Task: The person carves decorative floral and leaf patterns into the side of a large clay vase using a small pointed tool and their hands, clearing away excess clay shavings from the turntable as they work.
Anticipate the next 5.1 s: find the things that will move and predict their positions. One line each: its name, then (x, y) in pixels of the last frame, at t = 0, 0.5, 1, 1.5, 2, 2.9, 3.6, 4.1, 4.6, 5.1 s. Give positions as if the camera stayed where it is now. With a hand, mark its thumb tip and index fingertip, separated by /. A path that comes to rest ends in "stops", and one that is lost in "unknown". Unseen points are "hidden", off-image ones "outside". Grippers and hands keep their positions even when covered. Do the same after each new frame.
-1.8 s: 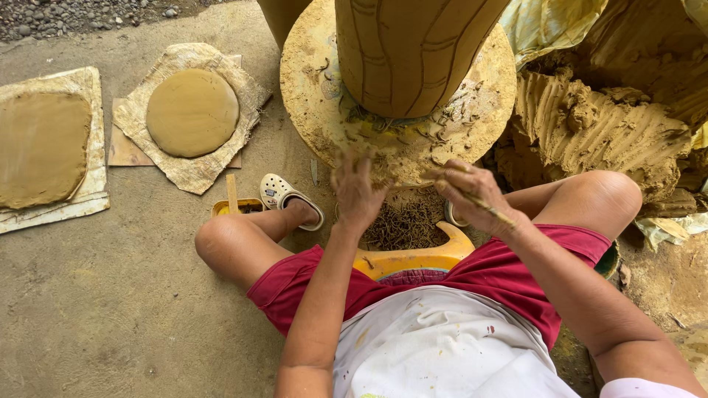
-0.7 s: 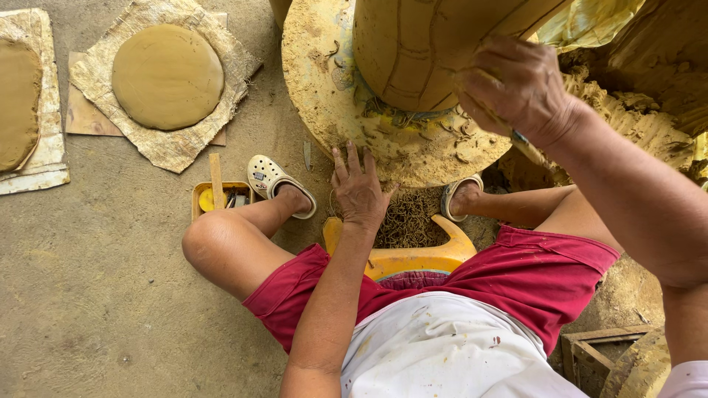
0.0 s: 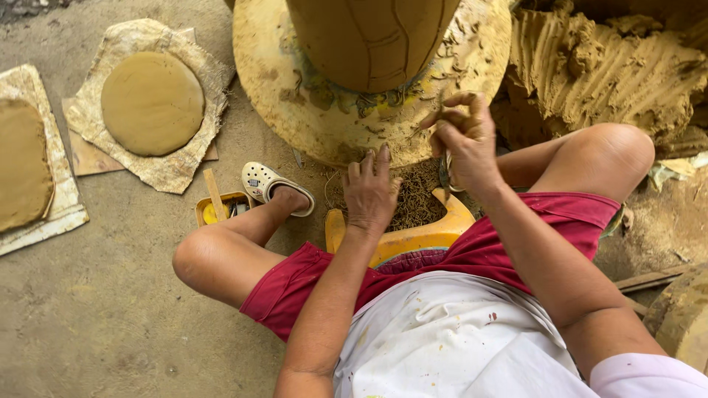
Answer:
thin pointed carving tool: (446, 149) (420, 127) (430, 118) (439, 114) (438, 110) (422, 101) (425, 92) (421, 91) (407, 115) (426, 90)
large clay vase: (371, 39) (378, 28) (385, 23) (385, 4) stops
left hand: (400, 182)/(382, 148) (360, 147)/(305, 92) (396, 151)/(338, 107) (403, 157)/(353, 112) (403, 156)/(355, 113) (401, 158)/(369, 110) (397, 121)/(334, 74) (402, 121)/(342, 73) (397, 123)/(344, 74) (395, 122)/(342, 72)
right hand: (441, 120)/(445, 99) (420, 102)/(413, 83) (433, 94)/(432, 77) (438, 92)/(436, 74) (438, 87)/(434, 70) (413, 96)/(420, 72) (422, 95)/(426, 73) (418, 97)/(422, 75) (406, 110)/(405, 90) (424, 100)/(430, 77)

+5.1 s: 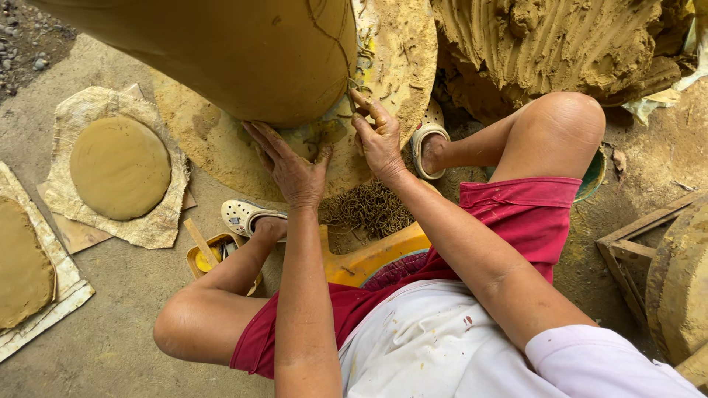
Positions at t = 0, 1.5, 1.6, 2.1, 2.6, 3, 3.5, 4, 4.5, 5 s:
thin pointed carving tool: (354, 105) (358, 106) (358, 102) (356, 102) (353, 113) (367, 125) (374, 112) (365, 110) (345, 117) (369, 113)
right hand: (355, 117)/(354, 90) (362, 120)/(357, 99) (361, 117)/(355, 95) (359, 117)/(352, 91) (357, 122)/(353, 113) (360, 119)/(352, 97) (364, 94)/(353, 75) (350, 88)/(343, 68) (336, 107)/(332, 78) (361, 94)/(356, 71)

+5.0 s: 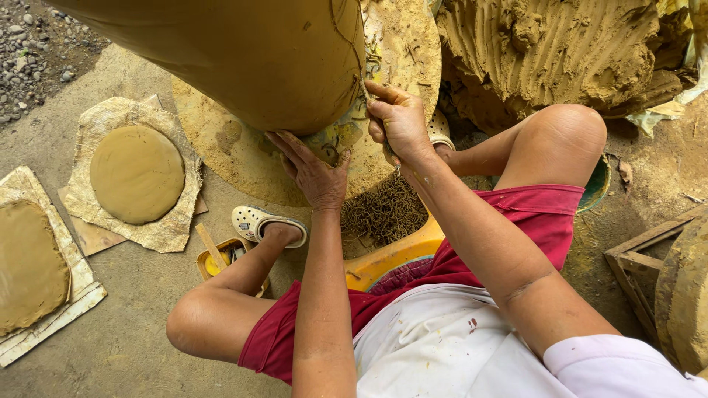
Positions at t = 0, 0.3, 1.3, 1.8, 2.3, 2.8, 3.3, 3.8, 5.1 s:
thin pointed carving tool: (378, 122) (375, 119) (362, 156) (362, 187) (404, 184) (401, 169) (374, 142) (351, 122) (367, 125)
large clay vase: (260, 57) (260, 57) (260, 57) (266, 76) (277, 70) (274, 75) (270, 77) (262, 81) (255, 76)
round clay-covered turntable: (306, 84) (306, 84) (306, 84) (301, 92) (309, 87) (304, 95) (300, 99) (291, 99) (290, 100)
left hand: (352, 154)/(277, 128) (353, 153)/(278, 129) (320, 153)/(282, 139) (316, 168)/(298, 156) (317, 155)/(293, 149) (317, 159)/(277, 150) (309, 160)/(271, 150) (321, 164)/(278, 147) (316, 158)/(280, 146)
right hand: (370, 103)/(367, 82) (368, 104)/(365, 81) (366, 161)/(356, 142) (365, 194)/(351, 175) (390, 169)/(383, 149) (385, 149)/(378, 146) (344, 140)/(339, 145) (315, 116)/(307, 111) (310, 104)/(309, 99)

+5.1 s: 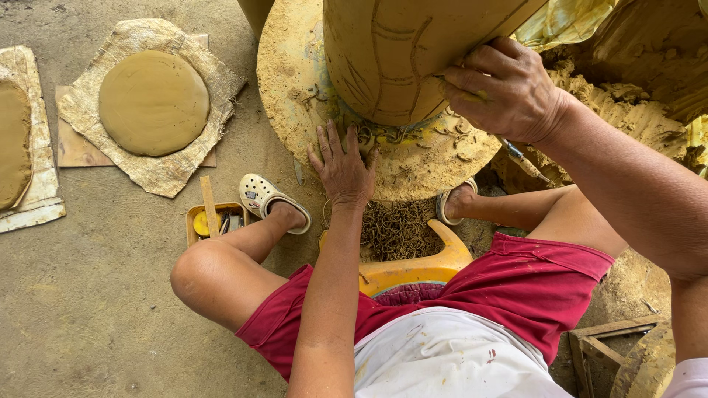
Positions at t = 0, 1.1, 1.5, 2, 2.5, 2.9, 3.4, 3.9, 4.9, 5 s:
thin pointed carving tool: (498, 135) (493, 144) (489, 142) (499, 136) (513, 140) (492, 130) (487, 129) (520, 123) (505, 134) (510, 132)
right hand: (449, 97)/(454, 92) (444, 99)/(451, 103) (443, 94)/(447, 97) (455, 99)/(456, 94) (465, 104)/(458, 98) (459, 101)/(444, 92) (461, 96)/(443, 85) (472, 70)/(464, 66) (458, 95)/(456, 84) (464, 90)/(464, 80)

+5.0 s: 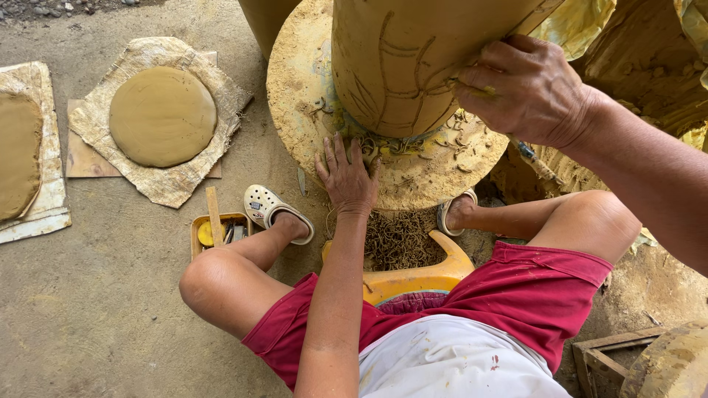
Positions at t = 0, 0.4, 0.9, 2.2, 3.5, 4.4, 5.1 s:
thin pointed carving tool: (513, 139) (529, 136) (504, 207) (468, 140) (449, 115) (445, 127) (429, 129)
large clay vase: (416, 61) (416, 61) (415, 46) (410, 69) (416, 72) stops
right hand: (467, 99)/(467, 90) (481, 90)/(474, 83) (454, 155)/(441, 155) (449, 120)/(451, 119) (448, 119)/(450, 115) (446, 133)/(447, 129) (434, 136)/(436, 120)

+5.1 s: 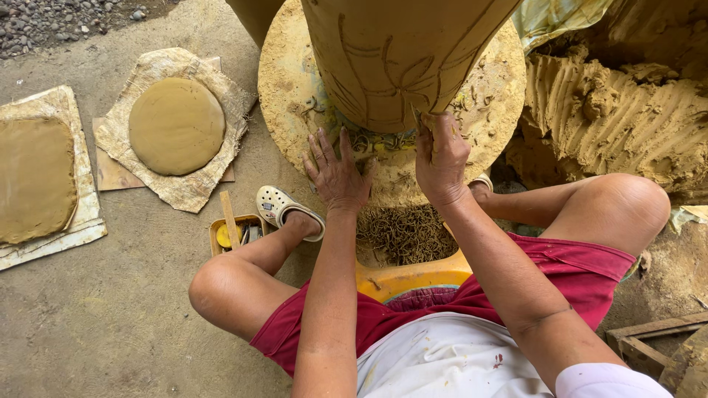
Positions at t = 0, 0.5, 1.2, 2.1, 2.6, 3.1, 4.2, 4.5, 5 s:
thin pointed carving tool: (420, 122) (419, 114) (437, 116) (441, 115) (414, 174) (456, 148) (447, 133) (446, 133) (454, 133)
left hand: (375, 161)/(339, 128) (376, 162)/(340, 129) (375, 164)/(340, 126) (377, 161)/(335, 130) (391, 178)/(388, 159) (363, 167)/(344, 141) stops
right hand: (428, 129)/(426, 112) (424, 118)/(426, 97) (440, 123)/(440, 119) (443, 121)/(445, 119) (414, 175)/(419, 175) (457, 135)/(458, 113) (450, 107)/(451, 91) (450, 105)/(451, 90) (457, 111)/(455, 96)

